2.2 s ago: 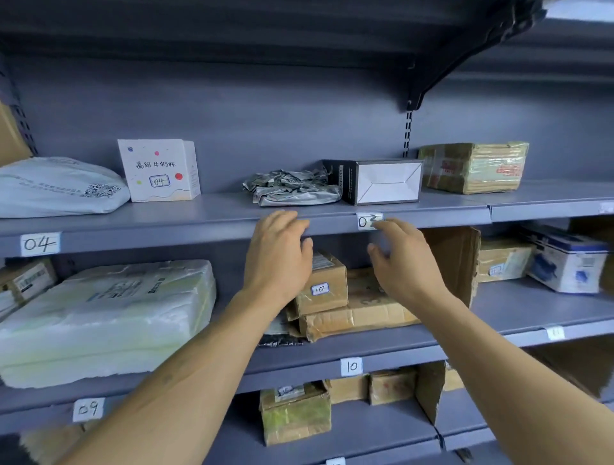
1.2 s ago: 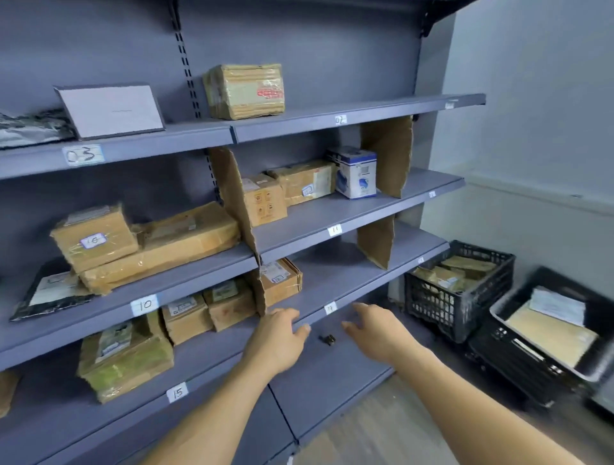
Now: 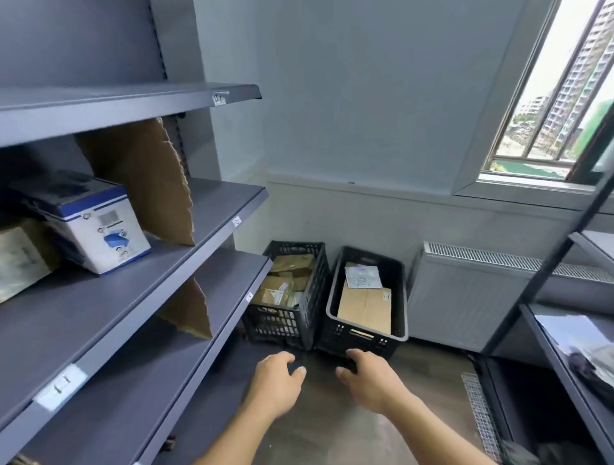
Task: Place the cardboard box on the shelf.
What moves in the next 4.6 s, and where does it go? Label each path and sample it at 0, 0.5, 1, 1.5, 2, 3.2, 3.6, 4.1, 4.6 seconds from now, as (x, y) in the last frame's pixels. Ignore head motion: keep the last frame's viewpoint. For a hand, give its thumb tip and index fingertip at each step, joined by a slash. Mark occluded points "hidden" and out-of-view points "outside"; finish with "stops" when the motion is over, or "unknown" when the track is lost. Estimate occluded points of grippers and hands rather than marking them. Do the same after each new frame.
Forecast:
small cardboard box marked 14: (258, 294) (258, 294) (258, 294) (258, 294) (258, 294) (266, 289) (282, 270) (304, 241) (319, 216)
left hand: (302, 364)/(294, 352) (331, 288)/(322, 288) (325, 268)/(318, 271) (308, 264)/(302, 267) (293, 275)/(288, 282) (265, 289)/(263, 292) (276, 274)/(276, 274) (292, 243)/(293, 243) (319, 221)/(307, 218)
right hand: (337, 367)/(348, 352) (356, 287)/(359, 281) (343, 267)/(345, 264) (316, 257)/(319, 260) (297, 270)/(298, 272) (275, 293)/(275, 297) (286, 270)/(284, 270) (309, 239)/(306, 239) (330, 221)/(329, 221)

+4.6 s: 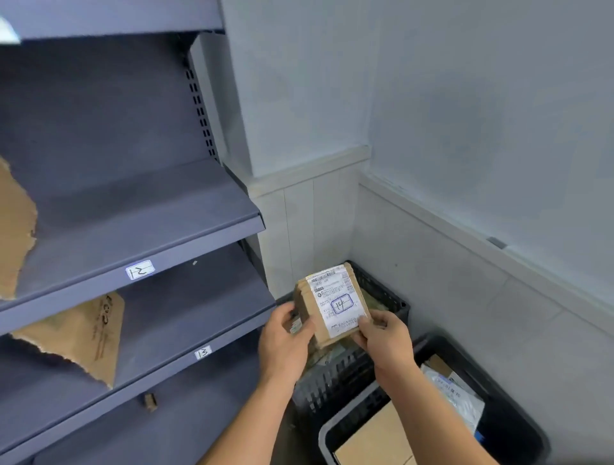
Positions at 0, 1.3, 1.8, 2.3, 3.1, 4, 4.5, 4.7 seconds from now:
small cardboard box marked 14: (332, 304) outside outside outside outside outside outside outside
left hand: (318, 316)/(300, 299) outside outside unknown
right hand: (360, 319)/(364, 315) outside outside outside outside outside outside outside

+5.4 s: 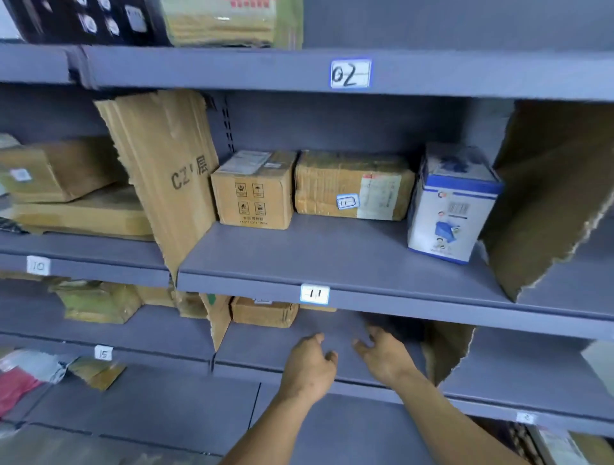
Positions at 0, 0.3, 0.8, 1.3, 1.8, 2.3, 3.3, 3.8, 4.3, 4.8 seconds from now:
large cardboard box wrapped in shiny tape: (595, 449) (595, 449) (595, 449) (595, 449) (595, 449) (595, 449) (595, 449) outside outside outside
left hand: (332, 346)/(321, 329) (346, 385)/(339, 364) outside outside outside outside outside outside outside/(611, 432) outside
right hand: (355, 338)/(363, 330) (382, 378)/(399, 356) outside outside outside outside outside outside outside outside

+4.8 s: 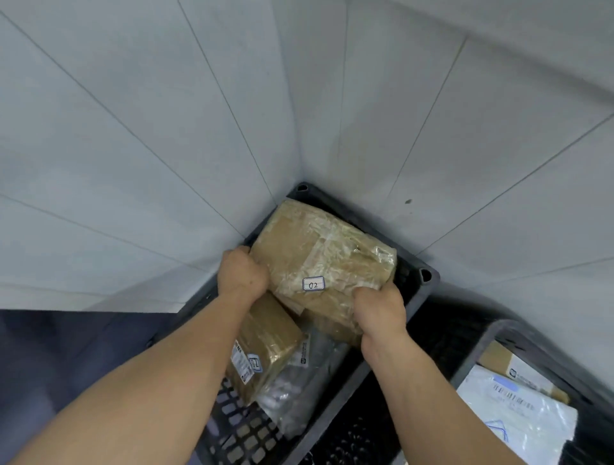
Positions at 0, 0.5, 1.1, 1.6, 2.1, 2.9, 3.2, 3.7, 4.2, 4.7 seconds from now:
large cardboard box wrapped in shiny tape: (323, 261) (330, 260) outside hidden hidden hidden hidden hidden hidden hidden
left hand: (255, 264)/(261, 265) (220, 263)/(227, 245) unknown
right hand: (352, 291)/(358, 279) (376, 305)/(395, 279) unknown

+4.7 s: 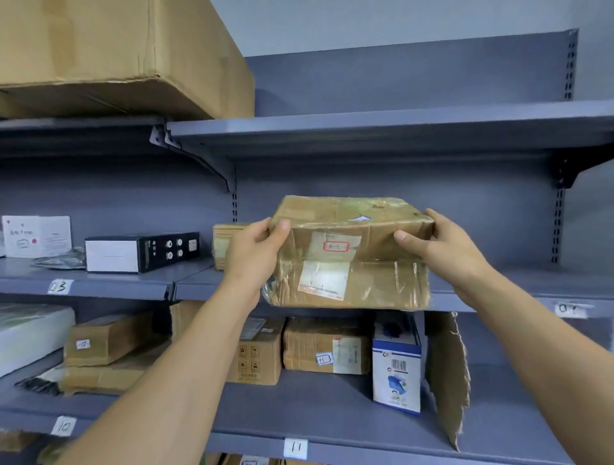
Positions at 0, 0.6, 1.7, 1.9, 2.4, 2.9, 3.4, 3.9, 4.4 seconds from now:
large cardboard box wrapped in shiny tape: (347, 252) (347, 248) (332, 241) (332, 241) (330, 239) (330, 239) (330, 239) (330, 239) hidden
left hand: (286, 221)/(293, 224) (305, 263)/(283, 240) (299, 261)/(297, 262) (302, 262)/(298, 261) (310, 265)/(307, 270) (335, 299)/(328, 287) outside/(387, 448) outside outside
right hand: (394, 231)/(411, 211) (383, 251)/(404, 234) (362, 248)/(388, 227) (365, 247)/(392, 225) (374, 269)/(388, 281) (386, 308)/(390, 289) outside outside outside

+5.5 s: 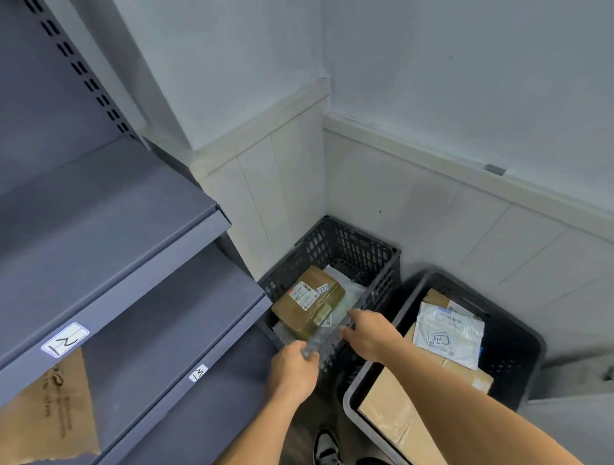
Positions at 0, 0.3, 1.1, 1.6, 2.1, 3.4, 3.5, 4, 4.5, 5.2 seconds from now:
flat cardboard box with shipping label, marked 02: (308, 301) (308, 301) (308, 295) (306, 301) (316, 274) (412, 234) (429, 244) hidden hidden hidden
left hand: (314, 349)/(310, 349) (320, 331)/(312, 327) (302, 317)/(294, 327) (296, 327)/(293, 332) (302, 304)/(300, 310) (339, 368)/(305, 344) (352, 419)/(310, 389) unknown
right hand: (339, 324)/(350, 313) (342, 307)/(351, 300) (330, 280)/(338, 279) (333, 288)/(335, 287) (350, 259)/(350, 253) (582, 277)/(564, 229) outside/(604, 232) outside unknown

